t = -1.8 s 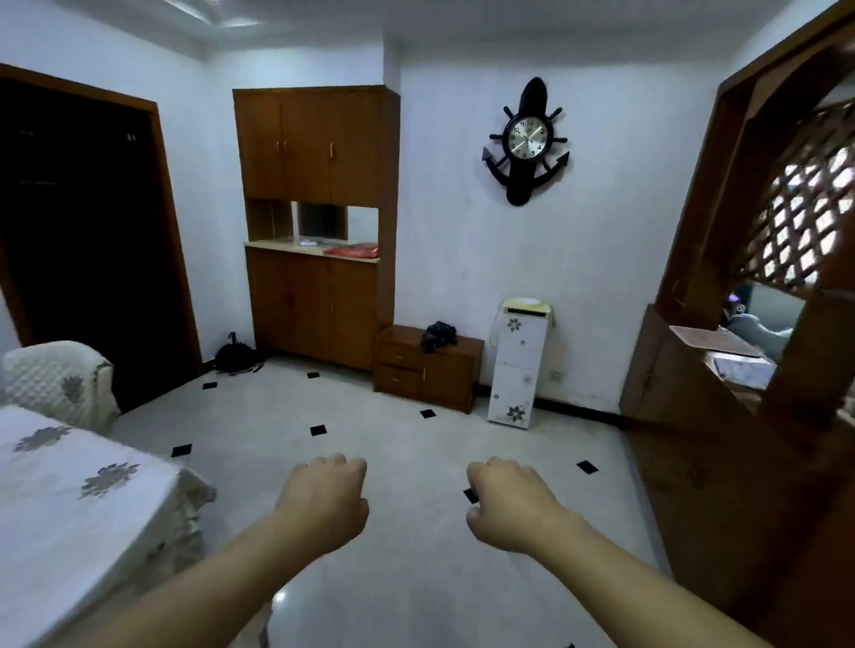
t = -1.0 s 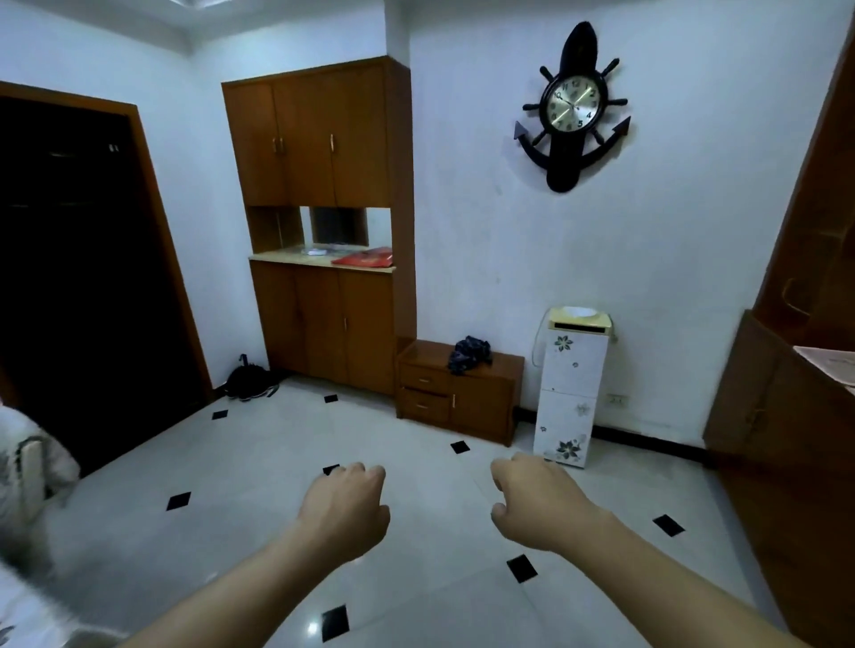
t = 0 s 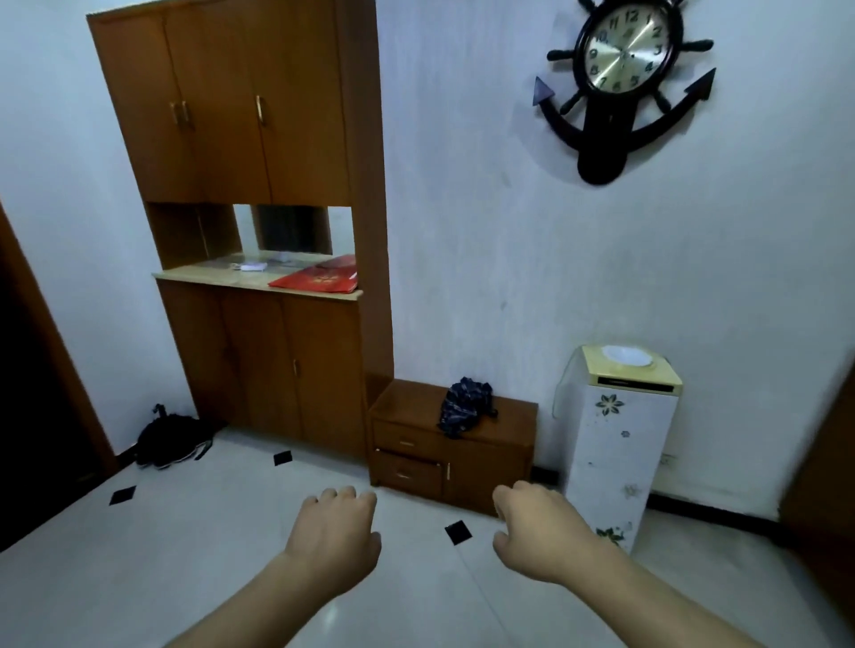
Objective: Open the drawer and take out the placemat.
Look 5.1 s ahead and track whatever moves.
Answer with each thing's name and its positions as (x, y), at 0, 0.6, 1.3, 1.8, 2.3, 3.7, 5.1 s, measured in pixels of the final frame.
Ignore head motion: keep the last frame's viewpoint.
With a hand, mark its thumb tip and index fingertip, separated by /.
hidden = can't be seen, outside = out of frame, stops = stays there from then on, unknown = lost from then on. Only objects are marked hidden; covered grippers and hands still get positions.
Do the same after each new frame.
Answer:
wooden drawer: (407, 442) (407, 442) (407, 442) (407, 442) (407, 442) (397, 466) (432, 443)
left hand: (379, 527)/(366, 511) (373, 374)/(364, 372) (363, 332)/(361, 331) (380, 350)/(379, 349) (393, 398)/(394, 396) (378, 468)/(381, 471) (380, 445)/(375, 442)
right hand: (496, 527)/(503, 520) (428, 372)/(436, 361) (395, 341)/(399, 335) (408, 358)/(413, 354) (399, 411)/(402, 415) (390, 477)/(388, 483) (411, 453)/(421, 463)

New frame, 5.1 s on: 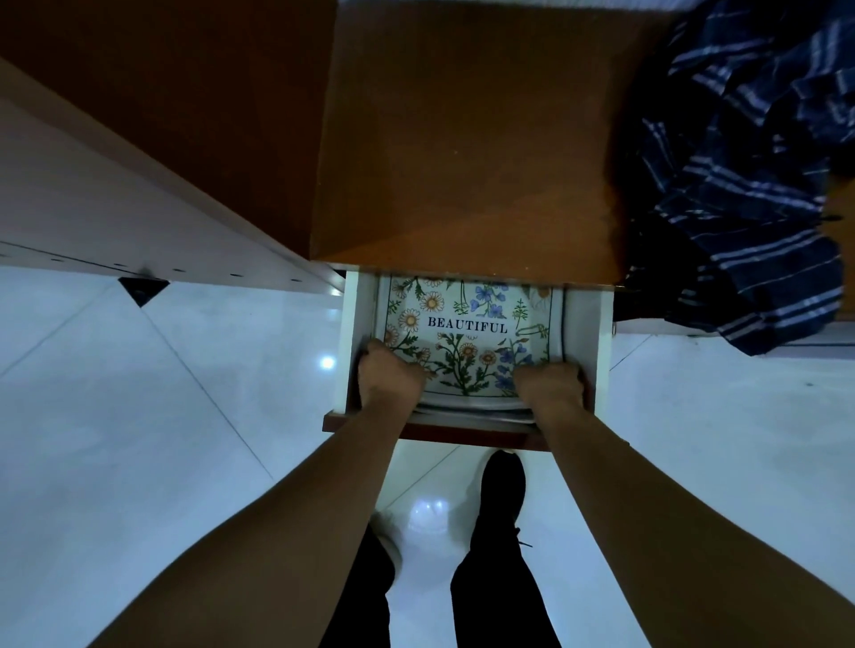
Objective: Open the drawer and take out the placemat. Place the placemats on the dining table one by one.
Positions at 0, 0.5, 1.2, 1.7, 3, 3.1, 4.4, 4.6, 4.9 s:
stack of floral placemats: (468, 345) (472, 342) (465, 356) (467, 402) hidden hidden hidden hidden hidden
left hand: (409, 369)/(382, 350) (382, 371)/(338, 322) (389, 351)/(370, 358) (367, 404)/(349, 418) unknown
right hand: (517, 371)/(544, 373) (554, 402)/(590, 375) (529, 373)/(542, 379) (567, 419)/(565, 442) unknown

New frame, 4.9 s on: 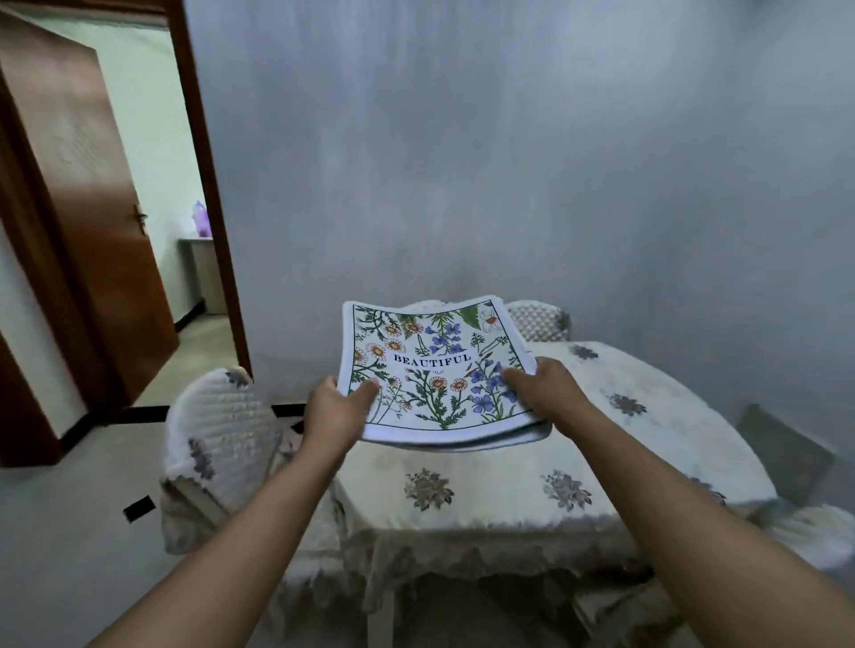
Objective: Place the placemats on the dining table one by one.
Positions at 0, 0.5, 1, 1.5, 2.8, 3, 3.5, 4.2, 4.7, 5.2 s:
stack of floral placemats: (433, 373) (500, 338) (528, 336) (524, 368) (495, 373) stops
white wildflower BEAUTIFUL placemat: hidden hidden hidden hidden (525, 372) (507, 354) (404, 337) (274, 329) (247, 305) (282, 316)
left hand: (375, 380)/(365, 385) (465, 333)/(455, 341) (507, 329)/(498, 337) (507, 359)/(498, 364) (492, 367)/(492, 371) (470, 350)/(469, 356) (359, 341)/(357, 347) (212, 329)/(215, 337) (192, 297)/(193, 304) (241, 295)/(239, 301)
right hand: (504, 371)/(509, 384) (551, 335)/(554, 342) (567, 330)/(571, 336) (556, 364)/(563, 369) (561, 358)/(564, 364) (546, 342)/(548, 350) (446, 325)/(453, 335) (329, 317)/(331, 331) (295, 302)/(293, 313) (302, 323)/(293, 331)

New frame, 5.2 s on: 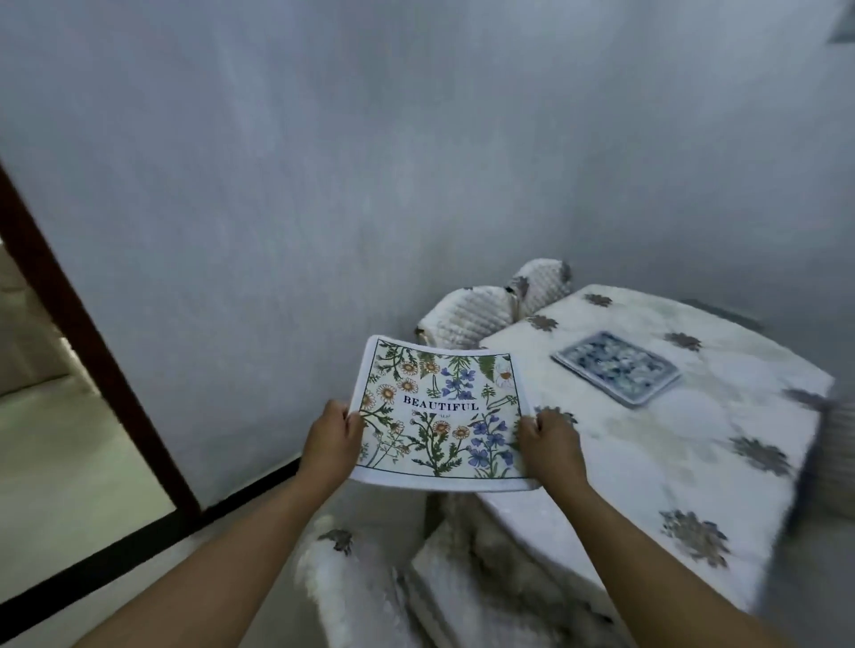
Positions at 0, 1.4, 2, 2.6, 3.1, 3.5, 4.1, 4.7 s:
white wildflower BEAUTIFUL placemat: (438, 414) (553, 447) stops
left hand: (355, 410)/(354, 423) (503, 412)/(497, 416) (523, 457)/(525, 447) (511, 440)/(513, 423) (573, 414)/(581, 403) (553, 408)/(557, 395) (499, 443)/(499, 439) (539, 403)/(544, 401)
right hand: (531, 421)/(535, 443) (601, 485)/(595, 500) (530, 457)/(545, 449) (572, 485)/(597, 480) (575, 416)/(588, 407) (603, 441)/(623, 433) (565, 472)/(585, 482) (621, 474)/(627, 473)

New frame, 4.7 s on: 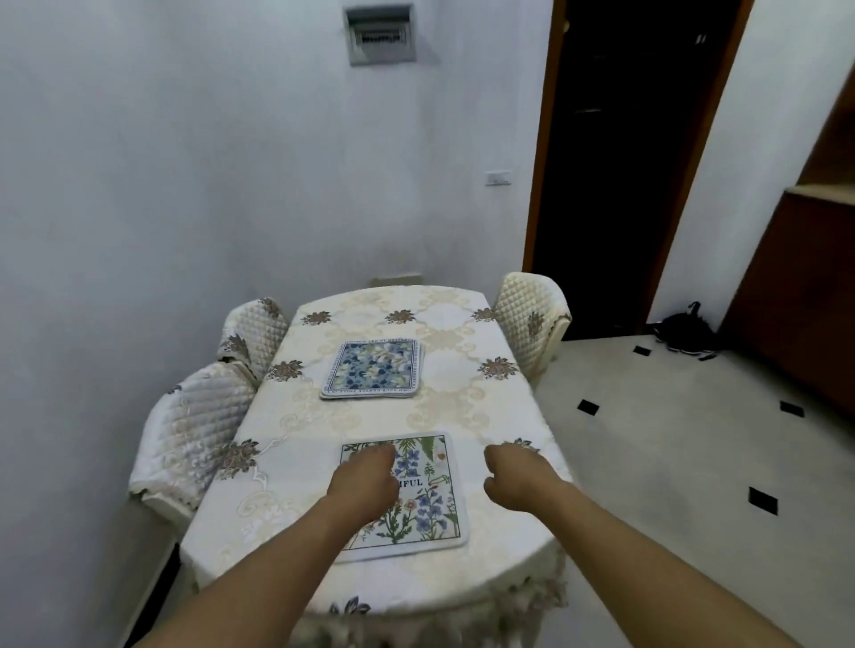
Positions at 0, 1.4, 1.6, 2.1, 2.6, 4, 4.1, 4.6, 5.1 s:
blue floral placemat: hidden hidden hidden hidden hidden (389, 344) (389, 344) (386, 346) (408, 315)
left hand: (385, 475)/(386, 467) (687, 400)/(670, 391) (659, 376)/(642, 368) (606, 319)/(592, 320) (536, 297)/(525, 298) (405, 355)/(397, 361) (402, 368)/(395, 373) (395, 378)/(387, 387) (397, 341)/(399, 344)
right hand: (496, 477)/(498, 472) (753, 417)/(759, 412) (709, 382)/(713, 377) (630, 309)/(623, 306) (554, 283)/(555, 280) (416, 317)/(417, 312) (413, 327)/(412, 322) (399, 336)/(401, 333) (405, 302)/(408, 304)

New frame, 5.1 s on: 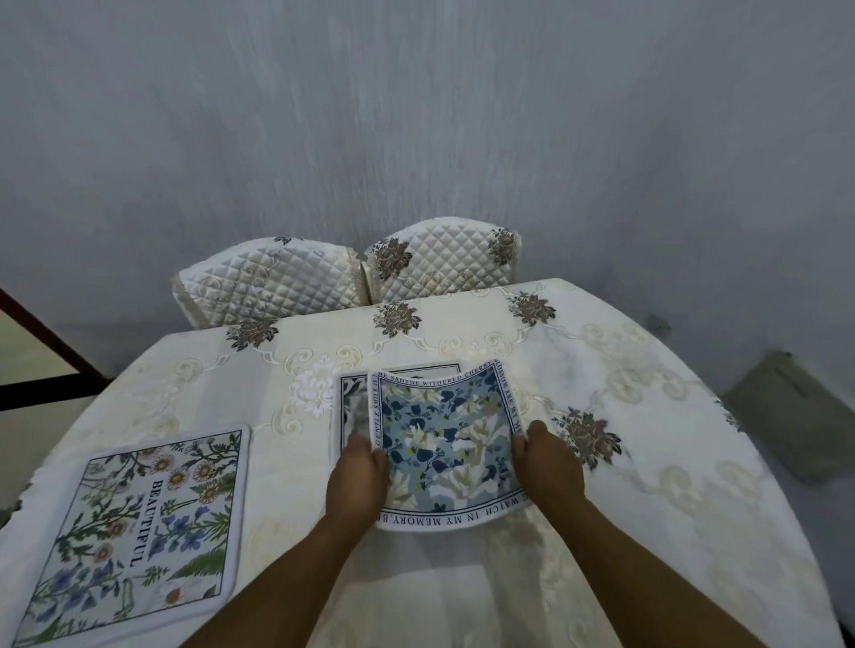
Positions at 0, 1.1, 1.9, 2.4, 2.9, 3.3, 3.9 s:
blue floral placemat: (445, 448) outside (627, 605) (621, 601) stops
left hand: (375, 447)/(371, 452) outside (540, 537)/(504, 528) (551, 522)/(516, 502) (570, 518)/(547, 486) (554, 535)/(522, 504) outside/(562, 640)
right hand: (519, 430)/(531, 440) (753, 632)/(776, 647) (731, 615)/(750, 631) (718, 611)/(732, 612) (590, 525)/(570, 486) (639, 509)/(631, 473) outside/(676, 595)

